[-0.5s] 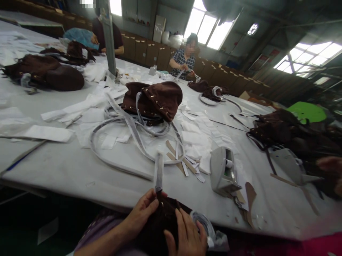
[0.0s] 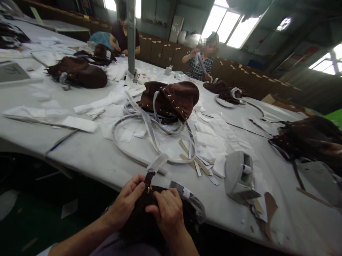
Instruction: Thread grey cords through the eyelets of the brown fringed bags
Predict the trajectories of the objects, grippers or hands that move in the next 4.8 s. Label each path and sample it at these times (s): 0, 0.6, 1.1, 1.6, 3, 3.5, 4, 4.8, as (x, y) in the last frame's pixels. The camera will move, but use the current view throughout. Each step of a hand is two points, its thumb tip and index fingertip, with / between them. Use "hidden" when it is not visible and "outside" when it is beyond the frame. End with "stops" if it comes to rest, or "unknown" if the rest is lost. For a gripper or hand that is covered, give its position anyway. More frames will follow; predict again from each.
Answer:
strap in translucent grey sleeve: (156, 166) (157, 161) (157, 160) (158, 163) (157, 168) (146, 160) (142, 165) (148, 163)
left hand: (147, 182)/(148, 186) (152, 181)/(152, 186) (151, 178)/(151, 183) (150, 178)/(153, 181) (152, 184)/(148, 187) (149, 177)/(154, 182) (148, 174)/(153, 178) (159, 182)/(161, 170)
right hand: (149, 209)/(152, 197) (160, 172)/(157, 171) (157, 172)/(156, 174) (158, 180)/(157, 184) (151, 192)/(150, 191) (158, 193)/(154, 187) (157, 190)/(153, 193) (163, 197)/(161, 196)

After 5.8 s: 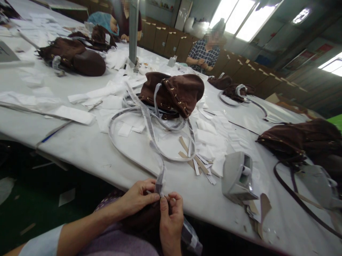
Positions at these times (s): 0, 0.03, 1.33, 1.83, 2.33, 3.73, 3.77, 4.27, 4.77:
strap in translucent grey sleeve: (161, 171) (161, 171) (162, 192) (158, 176) (170, 170) (188, 191) (188, 192) (192, 189) (189, 191)
right hand: (164, 198)/(166, 196) (164, 197)/(167, 195) (183, 167)/(177, 166) (185, 156)/(184, 154) (195, 146)/(193, 144) (216, 181)/(207, 169) (218, 182)/(209, 170) (203, 190)/(200, 185) (199, 193)/(200, 186)

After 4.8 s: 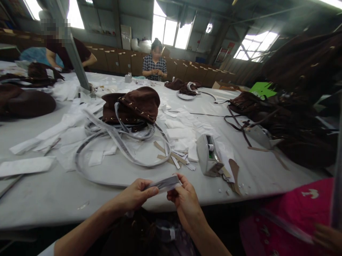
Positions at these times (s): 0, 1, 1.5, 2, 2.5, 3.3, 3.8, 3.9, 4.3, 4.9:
strap in translucent grey sleeve: (165, 184) (160, 191) (159, 192) (162, 194) (159, 192) (161, 203) (163, 198) (163, 199) (161, 204) (160, 198)
left hand: (159, 189)/(157, 196) (157, 186)/(156, 190) (159, 187)/(159, 189) (160, 189)/(162, 191) (159, 186)/(158, 191) (162, 195)/(157, 207) (163, 194)/(165, 204) (162, 194)/(162, 207) (158, 201)/(154, 214) (159, 191)/(159, 199)
right hand: (172, 182)/(174, 176) (156, 188)/(159, 182) (155, 192)/(160, 190) unknown

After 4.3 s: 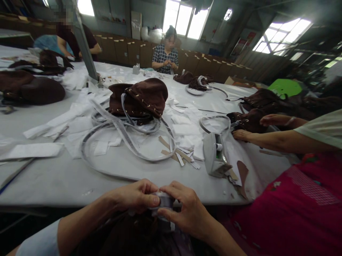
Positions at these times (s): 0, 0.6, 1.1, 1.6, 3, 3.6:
strap in translucent grey sleeve: (163, 201) (163, 196) (156, 183) (158, 187) (154, 181) (153, 175)
wide cardboard strip: hidden hidden hidden hidden (245, 172) (184, 194)
left hand: (160, 199)/(155, 210) (162, 188)/(161, 196) (154, 176)/(150, 183) (156, 179)/(153, 188) (154, 173)/(150, 182) (154, 170)/(152, 176)
right hand: (160, 212)/(158, 194) (162, 200)/(156, 193) (185, 150)/(183, 154) (247, 175)/(247, 183) (248, 173)/(246, 174) (184, 183)/(184, 187)

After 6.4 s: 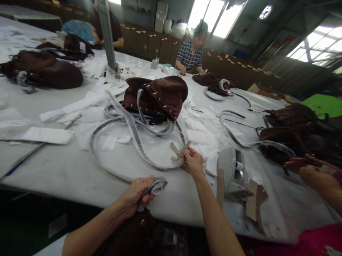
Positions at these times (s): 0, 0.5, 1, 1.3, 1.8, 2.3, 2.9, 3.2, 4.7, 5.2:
strap in translucent grey sleeve: (156, 186) (162, 190) (162, 204) (163, 206) (164, 197) (163, 196) (172, 205) (174, 212) (180, 216) (176, 213)
narrow cardboard strip: (184, 149) (198, 150) (175, 199) (177, 201) (182, 215) (175, 208) (171, 209) (168, 206) (175, 206) (170, 210)
left hand: (156, 174)/(153, 192) (162, 179)/(158, 193) (167, 196)/(164, 208) (166, 200)/(169, 207) (163, 198)/(164, 205) (162, 192)/(163, 203) (170, 207)/(164, 212) (176, 218)/(166, 218) (182, 228)/(184, 210) (175, 217)/(177, 216)
right hand: (183, 149)/(182, 150) (192, 150)/(188, 148) (170, 204)/(171, 202) (172, 205)/(172, 204) (179, 221)/(177, 230) (181, 215)/(174, 223) (172, 216)/(164, 214) (173, 215)/(170, 220) (181, 215)/(174, 201) (181, 213)/(170, 215)

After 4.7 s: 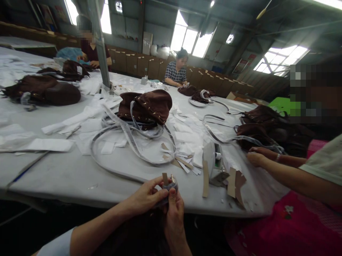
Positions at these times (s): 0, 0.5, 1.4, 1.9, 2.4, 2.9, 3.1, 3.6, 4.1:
strap in translucent grey sleeve: (169, 188) (167, 188) (157, 208) (154, 207) (157, 193) (155, 195) (159, 201) (157, 200) (160, 205)
narrow cardboard strip: (166, 182) (163, 187) (161, 211) (157, 215) (156, 199) (160, 201) (163, 204) (160, 195) (165, 201)
left hand: (170, 191)/(172, 184) (166, 190)/(168, 191) (159, 203)/(155, 213) (154, 201)/(154, 212) (157, 190)/(153, 199) (159, 192)/(152, 202) (165, 200)/(157, 206) (165, 201)/(153, 206) (163, 213)/(156, 216)
right hand: (171, 188)/(166, 181) (170, 186)/(163, 193) (155, 217)/(157, 201) (157, 215)/(155, 202) (154, 199)/(152, 186) (171, 209)/(161, 205) (168, 214)/(158, 212) (162, 200)/(161, 202) (163, 203)/(164, 188)

